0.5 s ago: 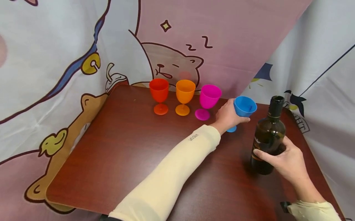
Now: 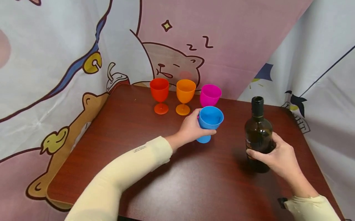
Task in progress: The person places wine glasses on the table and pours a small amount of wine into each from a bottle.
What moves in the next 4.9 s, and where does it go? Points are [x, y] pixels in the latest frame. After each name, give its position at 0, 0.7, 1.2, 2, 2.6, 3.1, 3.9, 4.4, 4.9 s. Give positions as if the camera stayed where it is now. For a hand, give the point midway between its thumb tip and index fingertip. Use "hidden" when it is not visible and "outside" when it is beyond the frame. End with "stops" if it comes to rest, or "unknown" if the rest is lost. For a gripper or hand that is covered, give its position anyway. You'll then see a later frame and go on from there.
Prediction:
blue plastic wine glass: [210, 122] [190, 125] [189, 126] [189, 126] [189, 126] [189, 127] [188, 122] [223, 120] [236, 109]
dark glass wine bottle: [258, 136] [234, 128] [235, 127] [236, 125] [236, 125] [230, 131] [240, 136] [261, 131] [265, 133]
left hand: [215, 119] [194, 124] [194, 124] [194, 124] [194, 125] [194, 125] [193, 118] [227, 117] [239, 107]
right hand: [259, 142] [248, 133] [251, 131] [255, 130] [254, 130] [244, 136] [245, 139] [259, 138] [263, 139]

